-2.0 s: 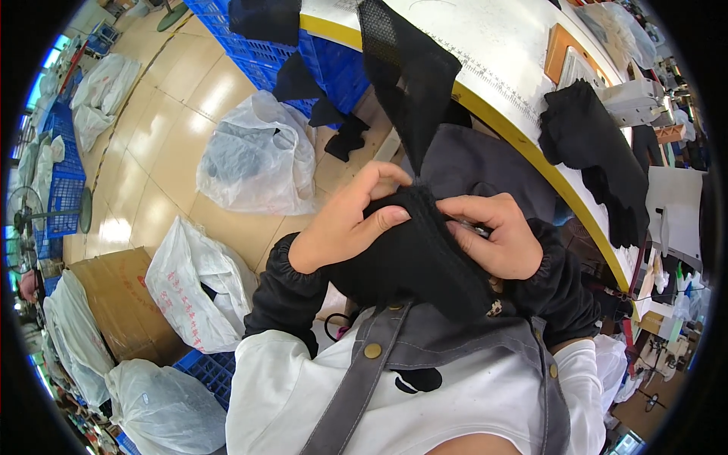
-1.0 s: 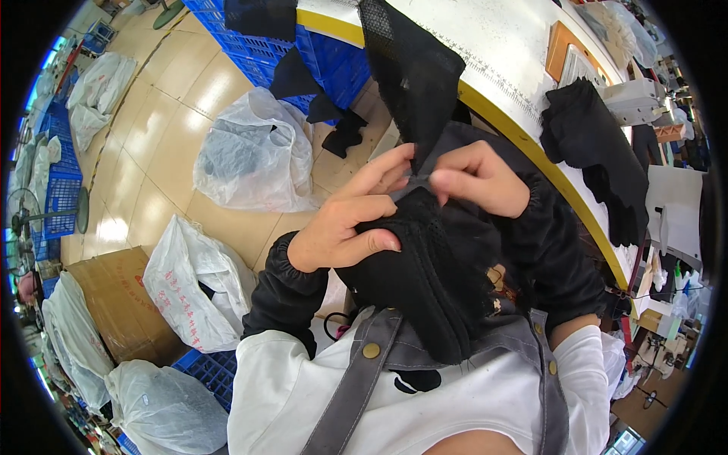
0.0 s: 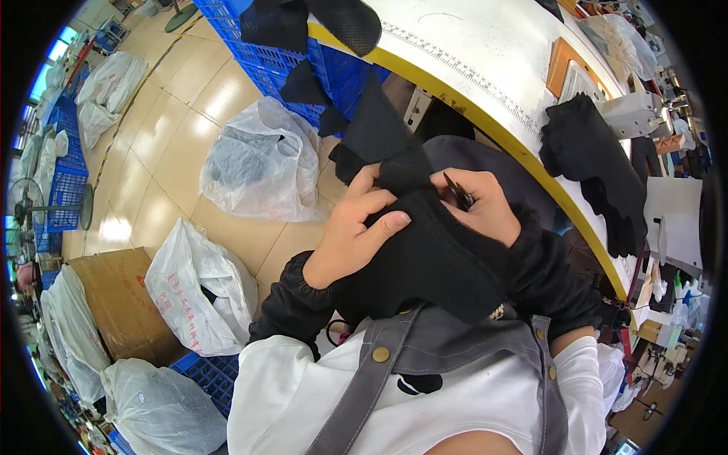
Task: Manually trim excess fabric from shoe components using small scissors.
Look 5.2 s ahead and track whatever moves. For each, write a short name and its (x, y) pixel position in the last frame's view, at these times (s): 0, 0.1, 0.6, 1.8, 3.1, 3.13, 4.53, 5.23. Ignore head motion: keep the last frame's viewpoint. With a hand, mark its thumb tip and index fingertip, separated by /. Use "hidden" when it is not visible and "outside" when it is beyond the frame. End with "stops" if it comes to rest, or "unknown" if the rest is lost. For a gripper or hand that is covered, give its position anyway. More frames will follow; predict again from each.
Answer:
stack of black fabric shoe pieces: (419, 259) (418, 261) (415, 266) (385, 263) (422, 284) (422, 284) (416, 286) (415, 291)
small metal thread scissors: (457, 192) (450, 187) (413, 159) (462, 215) (428, 205) (423, 208) (396, 160) (393, 162)
chain of linked black mesh shoe pieces: (379, 131) (370, 136) (362, 142) (365, 80) (382, 113) (383, 112) (351, 127) (348, 128)
left hand: (406, 224)/(397, 208) (407, 229)/(394, 210) (405, 243)/(387, 219) (349, 220)/(371, 203) (413, 269)/(397, 234) (413, 269)/(397, 234) (402, 273)/(386, 238) (404, 272)/(388, 242)
right hand: (434, 203)/(433, 184) (445, 182)/(437, 175) (413, 152)/(429, 179) (432, 215)/(436, 214) (435, 198)/(448, 223) (430, 201)/(444, 223) (405, 153)/(414, 183) (399, 155)/(443, 166)

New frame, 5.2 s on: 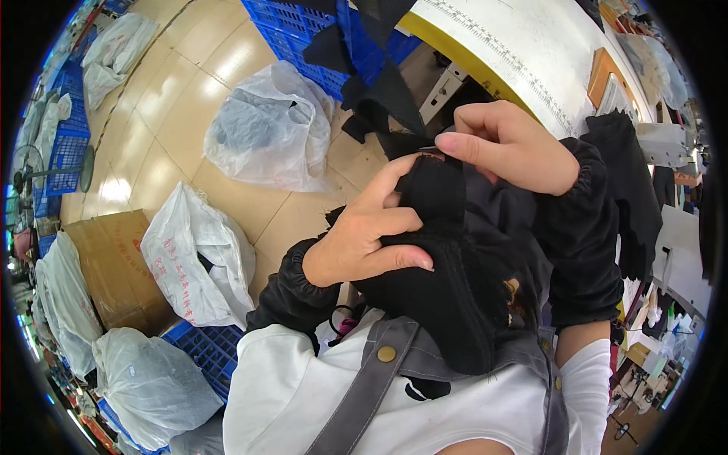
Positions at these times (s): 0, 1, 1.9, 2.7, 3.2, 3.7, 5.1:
stack of black fabric shoe pieces: (438, 293) (433, 275) (428, 272) (438, 270) (443, 273) (437, 262) (441, 268)
small metal thread scissors: (432, 148) (405, 26) (501, 261) (456, 212) (423, 205) (432, 98) (352, 60)
chain of linked black mesh shoe pieces: (389, 102) (377, 32) (407, 80) (395, 89) (393, 88) (383, 75) outside
left hand: (430, 273)/(413, 236) (427, 240)/(410, 218) (418, 238)/(411, 199) (422, 296)/(387, 232) (420, 294)/(386, 231) (426, 272)/(403, 212) (424, 278)/(401, 224)
right hand: (442, 143)/(484, 161) (411, 62)/(422, 48) (483, 273)/(495, 260) (467, 205)/(464, 221) (429, 198)/(445, 225) (410, 136)/(424, 130) (347, 60)/(380, 66)

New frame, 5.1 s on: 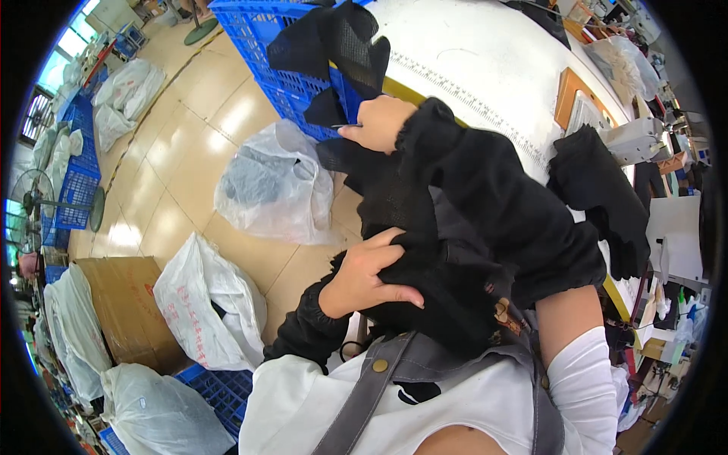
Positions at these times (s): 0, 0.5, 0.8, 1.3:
stack of black fabric shoe pieces: (432, 296) (389, 296) (420, 300) (343, 275)
small metal thread scissors: (345, 126) (469, 240) (475, 259) (455, 182)
chain of linked black mesh shoe pieces: (355, 63) (401, 100) (401, 100) (377, 127)
left hand: (418, 306)/(395, 263) (363, 283)/(382, 236) (417, 290)/(417, 251) (322, 265)/(326, 221)
right hand: (341, 127)/(369, 129) (443, 243)/(451, 241) (460, 270)/(448, 240) (438, 189)/(438, 175)

